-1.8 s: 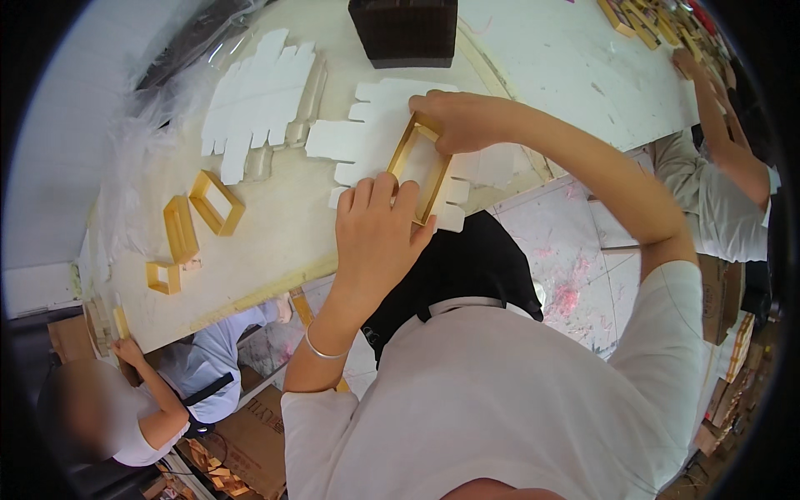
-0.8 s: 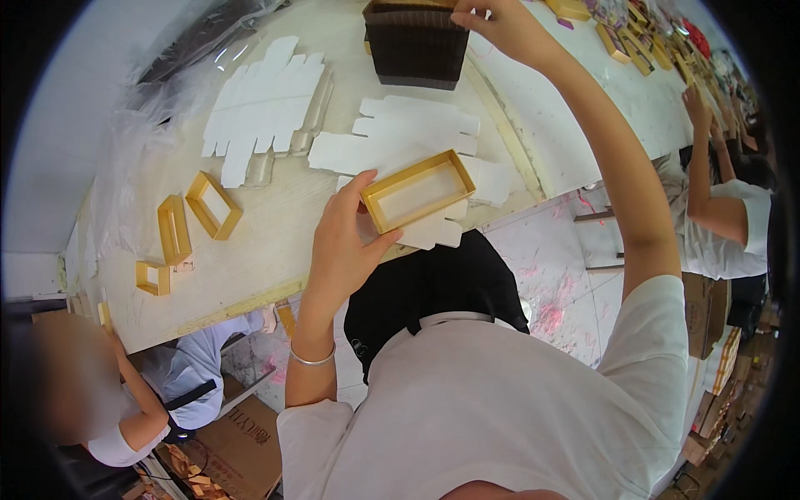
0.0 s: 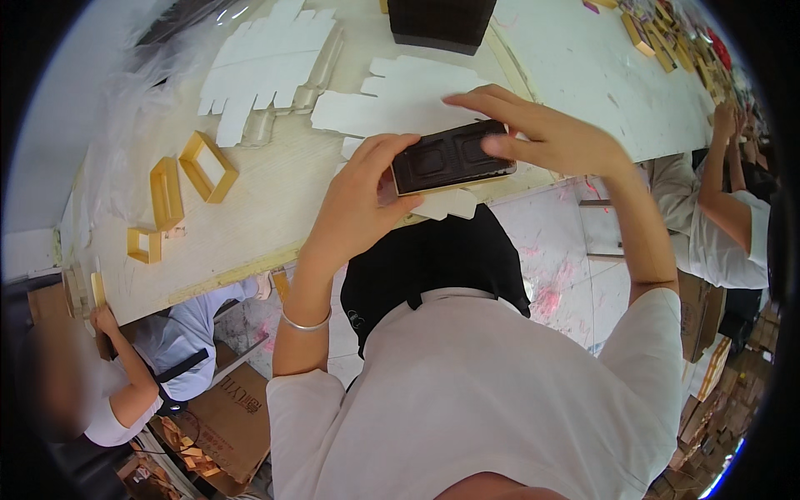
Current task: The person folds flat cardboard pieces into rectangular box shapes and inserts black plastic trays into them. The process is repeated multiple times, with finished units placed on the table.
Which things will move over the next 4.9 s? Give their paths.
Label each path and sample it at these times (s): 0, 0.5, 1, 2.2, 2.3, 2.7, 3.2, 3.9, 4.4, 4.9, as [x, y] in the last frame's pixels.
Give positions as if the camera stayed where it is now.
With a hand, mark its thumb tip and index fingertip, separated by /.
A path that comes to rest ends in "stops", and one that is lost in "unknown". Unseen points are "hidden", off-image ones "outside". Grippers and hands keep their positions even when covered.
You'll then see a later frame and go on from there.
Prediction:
gold cardboard box: [452, 182] [444, 193] outside hidden hidden hidden hidden hidden hidden hidden
black plastic tray: [450, 156] [445, 169] outside hidden hidden hidden hidden hidden hidden hidden
white and gold foldable cardboard box: [406, 110] [406, 110] [429, 134] [422, 154] [426, 153] [431, 152] [426, 152] [421, 194] [409, 186] [415, 183]
left hand: [419, 202]/[417, 140] [410, 207]/[413, 144] [400, 221]/[383, 146] [426, 182]/[418, 170] [424, 186]/[418, 169] [425, 200]/[417, 184] [449, 188]/[407, 132] [415, 161]/[447, 131] [412, 162]/[438, 134] [379, 191]/[412, 154]
right hand: [482, 146]/[458, 103] [505, 198]/[473, 157] [607, 13]/outside [474, 167]/[465, 154] [474, 183]/[462, 164] [470, 192]/[464, 175] [469, 156]/[466, 155] [454, 218]/[449, 208] [435, 207]/[429, 201] [461, 203]/[456, 195]

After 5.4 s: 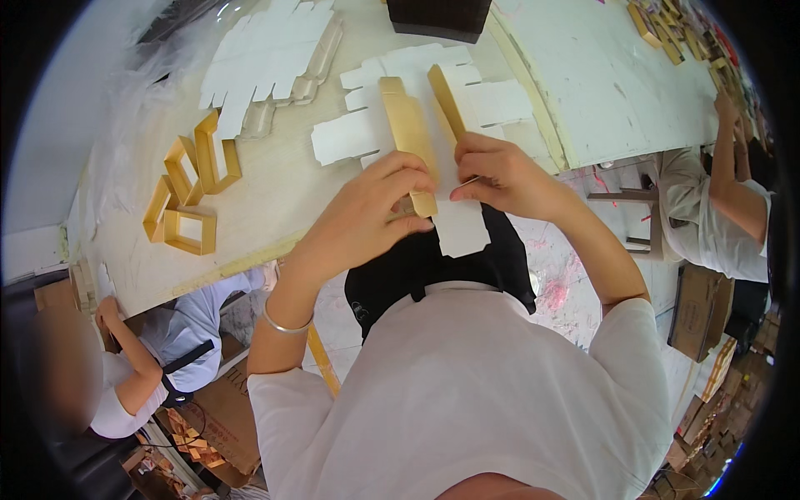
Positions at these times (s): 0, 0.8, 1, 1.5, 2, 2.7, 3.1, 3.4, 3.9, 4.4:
white and gold foldable cardboard box: [434, 144] [426, 134] [427, 128] [425, 122] [416, 122] [452, 155] [431, 126] [435, 124] [417, 119] [404, 131]
left hand: [427, 231]/[431, 197] [451, 196]/[443, 181] [452, 185]/[437, 154] [442, 176]/[429, 151] [435, 180]/[430, 170] [403, 198]/[402, 180] [435, 211]/[441, 175] [422, 202]/[426, 163] [425, 168]/[413, 169] [405, 184]/[399, 178]
right hand: [460, 199]/[472, 182] [481, 207]/[457, 180] [457, 180]/[451, 153] [455, 186]/[451, 163] [456, 183]/[451, 172] [502, 141]/[481, 110] [480, 177]/[456, 156] [473, 178]/[465, 164] [465, 200]/[432, 163] [433, 254]/[414, 195]

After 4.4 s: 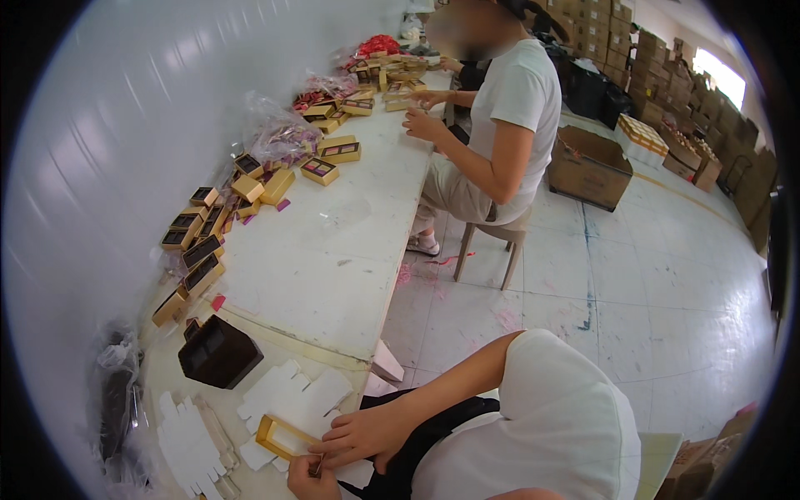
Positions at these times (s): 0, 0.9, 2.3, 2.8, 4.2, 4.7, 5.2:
white and gold foldable cardboard box: [290, 441] [287, 442] [306, 429] [309, 438] [331, 440] hidden hidden
black plastic tray: hidden hidden [203, 338] [317, 406] [320, 431] hidden hidden
left hand: [324, 461]/[318, 461] [322, 457]/[290, 448] [327, 456]/[277, 448] [330, 455]/[274, 442] [329, 458]/[287, 435] outside outside
right hand: [378, 474]/[327, 466] [327, 446]/[305, 445] [230, 334]/[228, 323] [310, 391]/[300, 388] [367, 425]/[323, 411] [275, 214]/[248, 193] [230, 329]/[227, 322]

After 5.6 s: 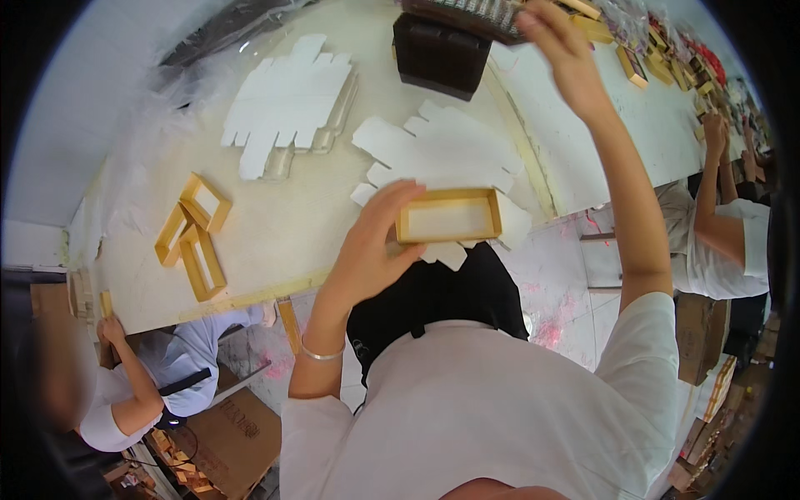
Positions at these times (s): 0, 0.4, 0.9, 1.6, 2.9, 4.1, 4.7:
gold cardboard box: [449, 215] [454, 219] [460, 232] [455, 233] hidden hidden hidden
black plastic tray: [465, 15] [485, 200] [465, 215] [459, 215] hidden hidden hidden
gold cardboard box: [201, 261] [201, 261] [201, 261] [201, 261] [201, 261] [438, 202] [452, 226]
black plastic tray: hidden hidden hidden hidden hidden [503, 178] [455, 205]
left hand: [423, 245]/[419, 185] [442, 249]/[426, 183] [445, 250]/[431, 187] [438, 250]/[428, 186] [298, 240]/[235, 212] [418, 236]/[411, 160] [435, 240]/[433, 178]
right hand: [511, 32]/[515, 28] [506, 144]/[499, 152] [517, 243]/[493, 212] [516, 230]/[483, 214] [609, 90]/[602, 52] [524, 141]/[500, 126] [523, 214]/[489, 199]

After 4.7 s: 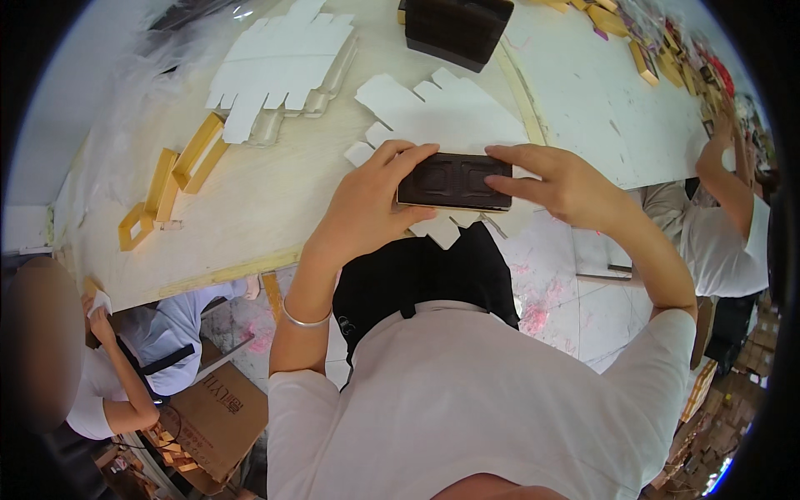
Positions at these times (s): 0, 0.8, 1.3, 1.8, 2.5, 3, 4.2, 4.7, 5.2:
gold cardboard box: [200, 152] [200, 152] [200, 152] [200, 152] [192, 174] [458, 174] [453, 199] outside hidden
black plastic tray: hidden hidden hidden hidden outside [512, 120] [455, 177] outside hidden
gold cardboard box: [161, 185] [161, 185] [161, 185] [161, 185] [161, 185] [161, 185] [161, 185] [164, 207] [293, 176]
left hand: [431, 216]/[433, 149] [424, 220]/[431, 151] [426, 219]/[429, 151] [220, 173]/[188, 147] [198, 212]/[167, 187] [417, 212]/[411, 144] [433, 212]/[437, 142] [177, 224]/[145, 205] [291, 222]/[254, 162]
right hand: [526, 194]/[493, 176] [510, 207]/[481, 181] [493, 231]/[472, 187] [608, 16]/outside [475, 20]/[482, 15] [539, 82]/[527, 96] [498, 213]/[481, 167] [545, 7]/outside [483, 14]/[488, 3]

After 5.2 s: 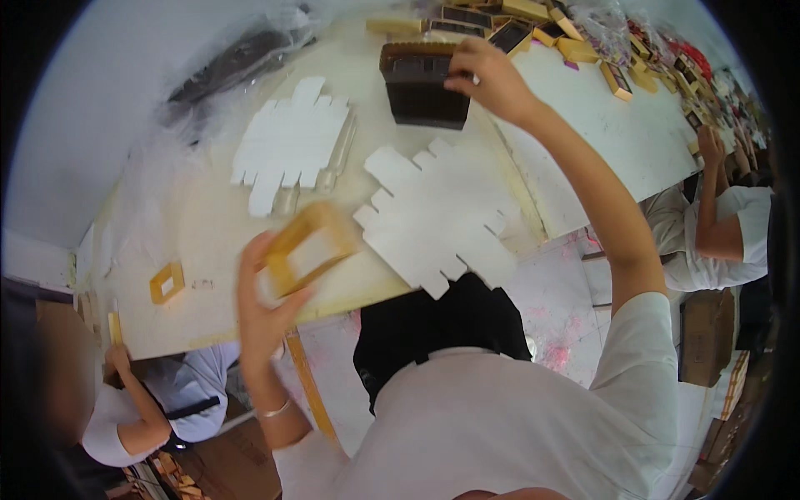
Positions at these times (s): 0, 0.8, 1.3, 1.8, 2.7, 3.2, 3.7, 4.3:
gold cardboard box: [308, 247] [446, 251] [435, 256] hidden hidden hidden hidden hidden
black plastic tray: [422, 59] [448, 230] [442, 235] hidden hidden hidden hidden hidden
gold cardboard box: [166, 282] [166, 282] [166, 282] [151, 300] [438, 227] [435, 250] [429, 252] hidden
black plastic tray: hidden hidden hidden hidden [478, 108] [436, 228] [431, 233] hidden
left hand: [309, 285]/[274, 236] [430, 267]/[424, 208] [426, 267]/[424, 206] [200, 259]/[175, 249] [456, 261]/[445, 205] [421, 262]/[406, 200] [412, 270]/[407, 206] [409, 291]/[395, 231]
right hand: [451, 81]/[454, 70] [499, 228]/[470, 196] [492, 268]/[465, 223] unknown

